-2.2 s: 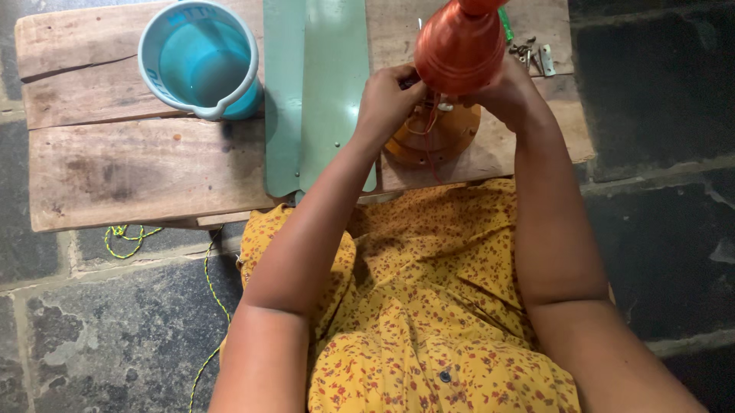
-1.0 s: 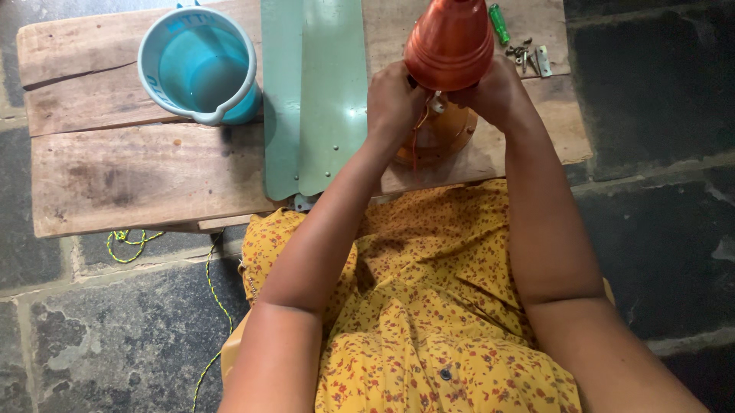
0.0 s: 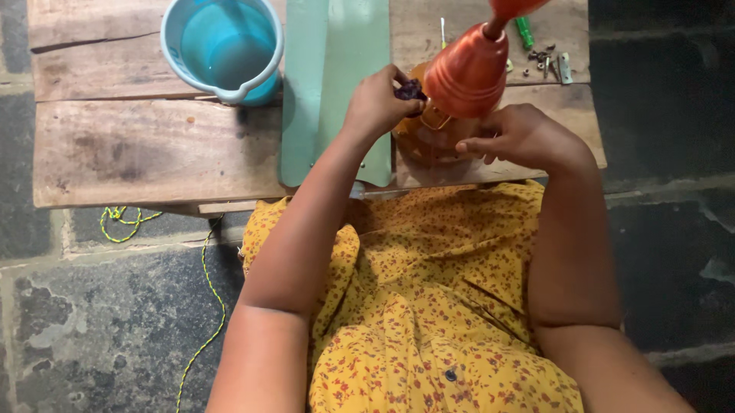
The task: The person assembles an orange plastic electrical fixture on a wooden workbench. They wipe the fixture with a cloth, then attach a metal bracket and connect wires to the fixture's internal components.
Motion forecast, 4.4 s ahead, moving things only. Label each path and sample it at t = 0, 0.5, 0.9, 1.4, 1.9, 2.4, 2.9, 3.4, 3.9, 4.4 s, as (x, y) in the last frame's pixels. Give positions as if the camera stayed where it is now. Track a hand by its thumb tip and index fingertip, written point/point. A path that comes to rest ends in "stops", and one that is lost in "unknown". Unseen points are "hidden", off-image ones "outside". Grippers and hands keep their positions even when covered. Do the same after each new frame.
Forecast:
orange fan motor fixture with rod and cones: (455, 92) (449, 90) (437, 106) (442, 105) (463, 93) (455, 95) (446, 92) (435, 89) (434, 82) (447, 93)
dark maroon cloth: (410, 92) (416, 122) (395, 77) (413, 63) (403, 71) (392, 96) (412, 57) (414, 133) (460, 134) (496, 60)
left hand: (417, 108)/(400, 86) (414, 106)/(400, 109) (362, 48)/(356, 60) (404, 91)/(410, 65) (407, 119)/(404, 81) (430, 137)/(394, 102) (428, 146)/(409, 62) (417, 167)/(422, 161) (467, 157)/(473, 105) (445, 136)/(416, 72)
right hand: (462, 149)/(479, 151) (416, 135)/(425, 105) (429, 92)/(439, 84) (480, 72)/(496, 61) (453, 43)/(457, 35) (454, 44)/(458, 34) (454, 45)/(454, 36) (449, 37)/(450, 39) (466, 137)/(455, 113) (498, 31)/(487, 32)

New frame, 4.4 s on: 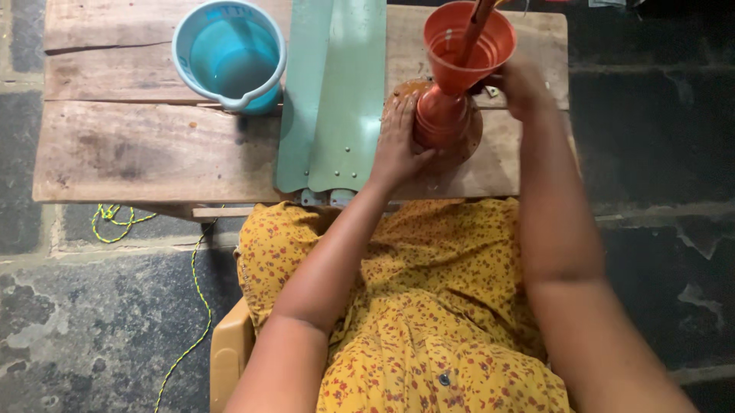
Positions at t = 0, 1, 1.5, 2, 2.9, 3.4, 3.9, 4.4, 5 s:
dark maroon cloth: (487, 83) (482, 116) (464, 146) (448, 162) (418, 182) (510, 159) (418, 136) (413, 175) hidden
left hand: (439, 149)/(414, 89) (442, 142)/(415, 90) (441, 141)/(411, 98) (442, 133)/(411, 99) (435, 136)/(413, 96) (442, 152)/(416, 110) (404, 136)/(393, 88) (409, 122)/(393, 90) (394, 99)/(376, 80)
right hand: (488, 57)/(479, 58) (466, 160)/(468, 135) (455, 159)/(471, 137) (464, 172)/(456, 157) (422, 186)/(419, 178) (556, 154)/(523, 139) (426, 153)/(420, 134) (424, 176)/(416, 165) (383, 132)/(381, 108)

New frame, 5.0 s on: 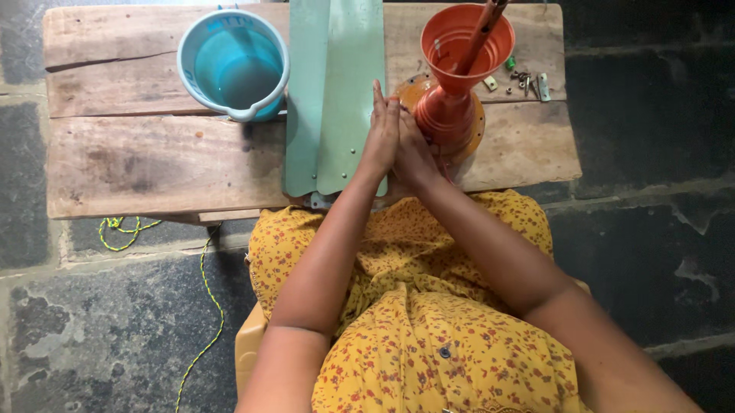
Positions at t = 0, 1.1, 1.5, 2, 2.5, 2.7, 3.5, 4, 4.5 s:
orange fan motor fixture with rod and cones: (446, 108) (443, 109) (446, 110) (444, 112) (430, 110) (434, 113) (461, 121) (415, 114) (387, 120)
dark maroon cloth: hidden (408, 85) (426, 71) (476, 139) (465, 116) (466, 110) (516, 115) (482, 98) (435, 94)
left hand: (394, 102)/(374, 83) (437, 163)/(401, 101) (442, 158)/(406, 97) (441, 159)/(405, 100) (454, 124)/(433, 97) (445, 108)/(430, 91) (448, 110)/(450, 91) (375, 104)/(378, 96) (381, 137)/(358, 114)
right hand: (383, 136)/(381, 111) (455, 30)/(450, 23) (451, 72)/(449, 60) (476, 102)/(461, 104) (465, 102)/(464, 107) (465, 105)/(461, 109) (505, 106)/(509, 111) (467, 97)/(487, 83) (418, 106)/(448, 72)

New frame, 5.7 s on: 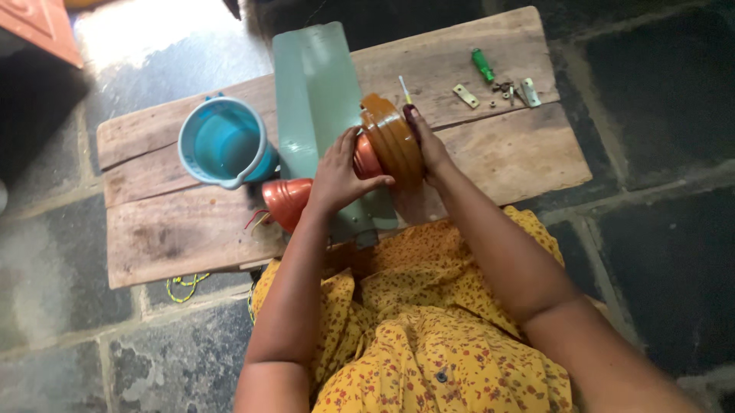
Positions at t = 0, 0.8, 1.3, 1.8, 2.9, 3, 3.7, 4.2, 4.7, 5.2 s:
dark maroon cloth: (410, 115) (404, 123) (429, 120) (388, 102) (403, 109) (397, 99) (426, 140) (390, 84) (367, 93) (377, 94)
left hand: (395, 181)/(357, 120) (400, 159)/(354, 104) (385, 153)/(337, 101) (403, 158)/(352, 101) (413, 167)/(368, 104) (415, 171)/(372, 106) (410, 159)/(362, 101) (416, 164)/(366, 103) (411, 165)/(364, 118) (421, 180)/(361, 114)
right hand: (416, 112)/(399, 111) (411, 116)/(391, 116) (437, 92)/(417, 89) (400, 99)/(373, 107) (408, 97)/(391, 92) (405, 96)/(387, 97) (414, 135)/(416, 140) (408, 122)/(406, 118) (370, 130)/(368, 116) (399, 138)/(398, 126)

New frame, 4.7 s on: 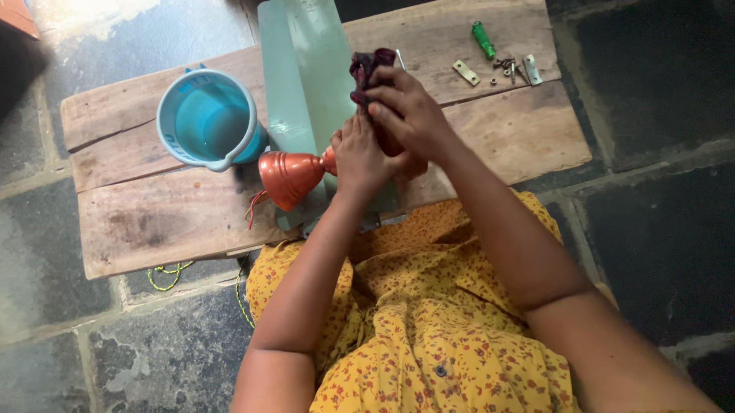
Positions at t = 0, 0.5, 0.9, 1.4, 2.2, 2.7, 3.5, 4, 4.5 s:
orange fan motor fixture with rod and cones: (358, 145) (366, 146) (371, 139) (372, 144) (397, 120) (421, 119) (445, 99) (434, 94) (436, 97)
dark maroon cloth: (371, 71) (382, 73) (456, 119) (452, 118) (455, 72) (485, 89) (474, 99) (434, 129) (394, 96)
thin yellow screwdriver: (400, 59) (400, 59) (400, 59) (440, 50) (463, 58) stops
left hand: (415, 149)/(366, 98) (425, 165)/(363, 94) (433, 160)/(362, 87) (433, 160)/(364, 84) (455, 170)/(420, 86) (390, 139)/(367, 116) (413, 128)/(382, 86) (425, 163)/(402, 129) (379, 117)/(365, 88)
right hand: (373, 111)/(371, 96) (405, 120)/(403, 108) (447, 71)/(459, 59) (444, 72)/(456, 69) (434, 83)/(442, 65) (468, 91)/(472, 82) (466, 107)/(473, 91) (425, 137)/(421, 119) (420, 107)/(437, 80)

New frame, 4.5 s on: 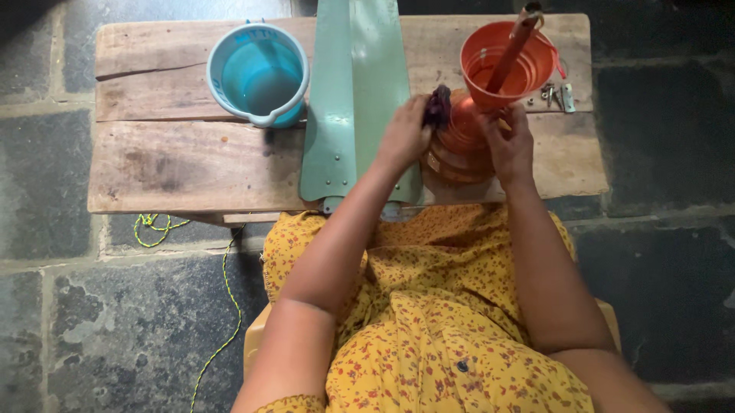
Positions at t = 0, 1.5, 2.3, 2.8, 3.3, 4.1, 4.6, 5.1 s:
orange fan motor fixture with rod and cones: (471, 119) (466, 105) (465, 109) (465, 109) (465, 109) (472, 102) (474, 123) (473, 141)
dark maroon cloth: (438, 108) (269, 104) stops
stack of green fan blades: (358, 98) (356, 99) (355, 105) (361, 115) (353, 131) (392, 141) stops
left hand: (427, 122)/(423, 91) (370, 141)/(350, 118) (344, 110)/(339, 107) (322, 128)/(322, 123) (330, 145)/(326, 141) (370, 146)/(361, 128) (474, 127)/(467, 105) (450, 110)/(452, 116)
right hand: (479, 119)/(497, 100) (456, 124)/(491, 92) (543, 98)/(536, 88) (539, 135)/(533, 124) (551, 152)/(543, 143) (480, 131)/(520, 82) (517, 119)/(527, 70) (482, 138)/(494, 120)

